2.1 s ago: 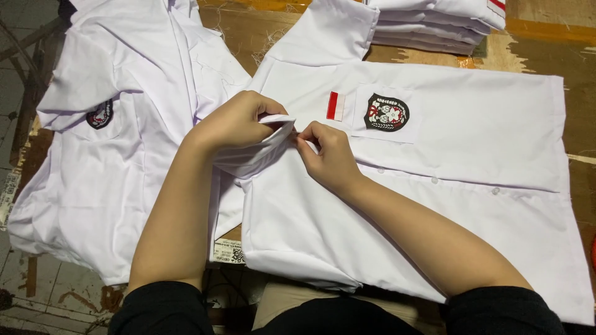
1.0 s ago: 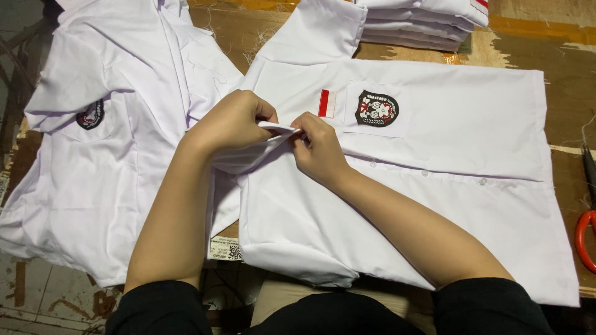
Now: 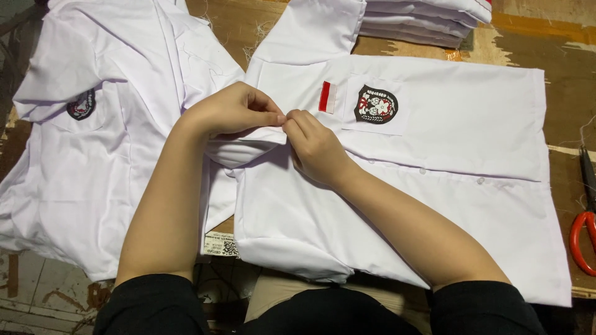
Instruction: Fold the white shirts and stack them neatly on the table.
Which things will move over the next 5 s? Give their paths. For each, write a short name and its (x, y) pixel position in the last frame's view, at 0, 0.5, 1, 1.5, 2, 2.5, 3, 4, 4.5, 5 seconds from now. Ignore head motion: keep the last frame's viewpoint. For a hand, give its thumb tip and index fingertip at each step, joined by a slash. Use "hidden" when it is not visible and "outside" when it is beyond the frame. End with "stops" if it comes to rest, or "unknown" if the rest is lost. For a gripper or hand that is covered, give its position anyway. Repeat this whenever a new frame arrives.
left hand: (277, 124)/(276, 125) (275, 117)/(272, 127) (281, 113)/(282, 119) (283, 116)/(285, 124) (245, 164)/(257, 116) (261, 158)/(262, 119) (241, 145)/(252, 142) (269, 127)/(252, 142) (254, 113)/(257, 123) (255, 128)/(243, 108)
right hand: (293, 127)/(287, 134) (285, 126)/(284, 134) (288, 122)/(291, 132) (295, 124)/(287, 128) (294, 132)/(299, 122) (298, 150)/(315, 141) (304, 158)/(315, 158) (299, 110)/(299, 129) (275, 143)/(269, 133) (277, 144)/(281, 135)

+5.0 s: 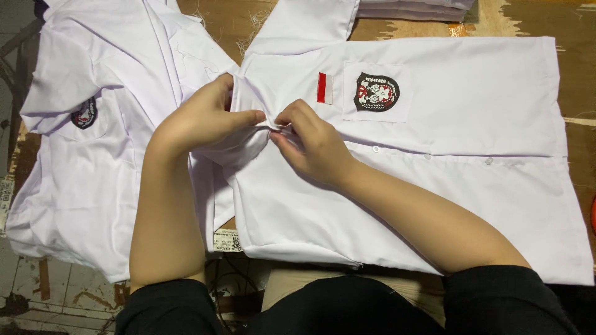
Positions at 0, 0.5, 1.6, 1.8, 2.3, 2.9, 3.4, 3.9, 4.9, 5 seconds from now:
white short-sleeved shirt with badge and flag patch: (393, 146) (390, 145) (384, 148) (382, 150) (381, 152) (385, 149) (383, 148) (379, 150) (384, 146) (385, 146)
left hand: (251, 119)/(238, 100) (260, 104)/(256, 87) (272, 130)/(263, 121) (269, 131)/(262, 121) (261, 136)/(248, 122) (253, 127)/(248, 113) (246, 124)/(227, 99) (305, 139)/(315, 127) (315, 135)/(321, 131) (317, 135)/(323, 130)
right hand: (274, 133)/(277, 124) (276, 133)/(276, 138) (269, 139)/(278, 146) (273, 144)/(279, 150) (271, 141)/(281, 137) (320, 148)/(337, 157) (321, 151)/(317, 150) (323, 151)/(318, 145) (327, 138)/(330, 137) (327, 138)/(330, 139)

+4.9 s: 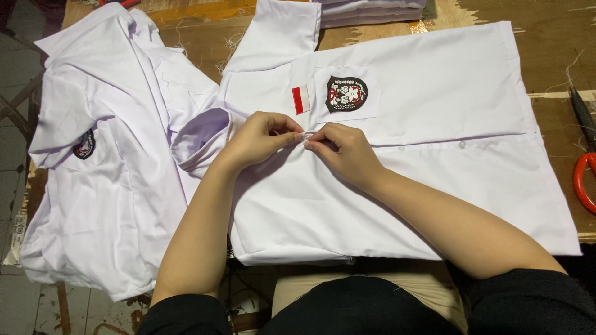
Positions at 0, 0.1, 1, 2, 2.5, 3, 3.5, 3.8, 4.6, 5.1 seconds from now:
white short-sleeved shirt with badge and flag patch: (365, 144) (366, 144) (363, 144) (364, 147) (362, 143) (359, 132) (351, 121) stops
left hand: (298, 141)/(303, 137) (300, 141)/(305, 136) (299, 143)/(304, 137) (303, 146)/(303, 138) (300, 144)/(300, 140) (328, 122)/(332, 113) (344, 115)/(349, 113) stops
right hand: (309, 143)/(312, 142) (309, 143)/(312, 144) (315, 143)/(309, 144) (311, 138)/(316, 135) (366, 150)/(371, 149) (353, 138)/(350, 133) (353, 134)/(348, 126) (358, 133)/(353, 126) (360, 124)/(360, 121) (357, 124)/(356, 123)

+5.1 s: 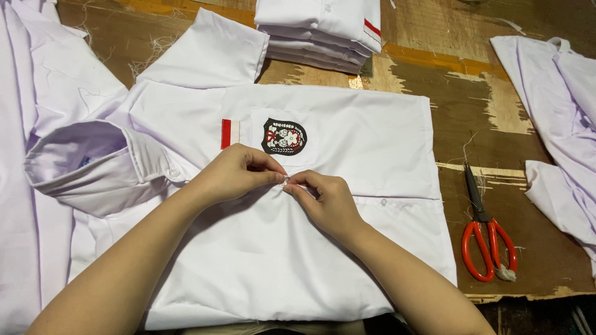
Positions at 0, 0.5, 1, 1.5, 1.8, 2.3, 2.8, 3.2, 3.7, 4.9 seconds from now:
left hand: (279, 179)/(285, 177) (281, 181)/(286, 176) (274, 183)/(276, 180) (273, 185)/(274, 186) (269, 188)/(272, 185) (305, 184)/(313, 177) (313, 186)/(314, 181) (317, 169)/(320, 171) (321, 175)/(323, 172) (322, 181)/(322, 176)
right hand: (288, 189)/(288, 187) (288, 180)/(290, 171) (291, 183)/(294, 186) (287, 182)/(293, 178) (329, 203)/(332, 191) (322, 214)/(317, 201) (329, 210)/(318, 195) (329, 193)/(322, 183) (327, 187)/(328, 183) (328, 177)/(333, 176)

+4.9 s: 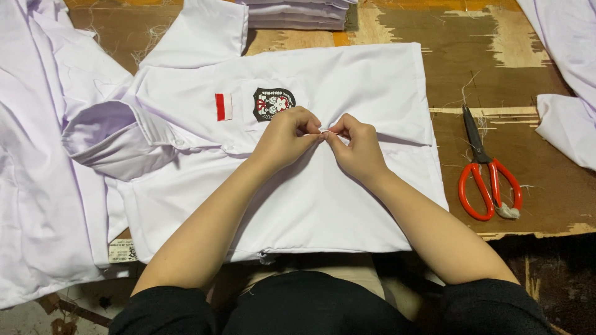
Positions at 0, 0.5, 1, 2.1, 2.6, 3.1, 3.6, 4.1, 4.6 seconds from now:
white short-sleeved shirt with badge and flag patch: (282, 149) (281, 148) (281, 144) (273, 144) stops
left hand: (318, 140)/(318, 135) (317, 141)/(316, 138) (317, 139)/(321, 133) (365, 131)/(369, 129) (367, 129)/(370, 126) (369, 132)/(374, 127) (366, 134)/(367, 128) (365, 133)/(366, 130) (375, 140)/(375, 136)
right hand: (326, 136)/(331, 135) (326, 135)/(326, 135) (394, 154)/(395, 142) (375, 142)/(373, 135) (373, 136)/(370, 131) (370, 137)/(374, 115) (372, 132)/(377, 128) (373, 130)/(375, 128) (400, 119)/(410, 118)

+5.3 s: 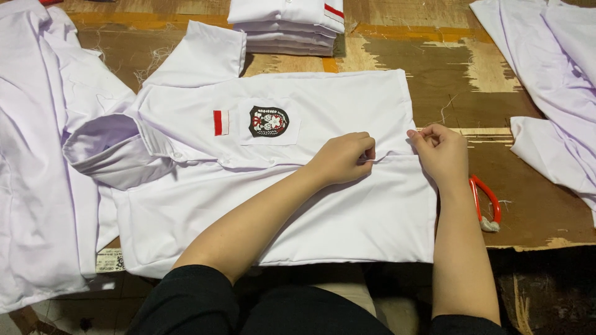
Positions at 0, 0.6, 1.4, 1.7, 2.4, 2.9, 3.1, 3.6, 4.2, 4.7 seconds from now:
left hand: (369, 163)/(370, 159) (388, 154)/(391, 139) (379, 166)/(395, 154) (382, 158)/(394, 146) (388, 176)/(397, 157) (390, 177)/(402, 156) (391, 177)/(402, 159) (388, 166)/(395, 152) (387, 164)/(382, 163) (388, 161)/(387, 160)
right hand: (413, 136)/(416, 141) (407, 146)/(417, 147) (423, 139)/(431, 133) (412, 135)/(423, 131) (412, 143)/(416, 132) (419, 145)/(421, 132) (418, 147)/(419, 135) (420, 145)/(422, 136) (421, 164)/(414, 138) (429, 161)/(419, 132)

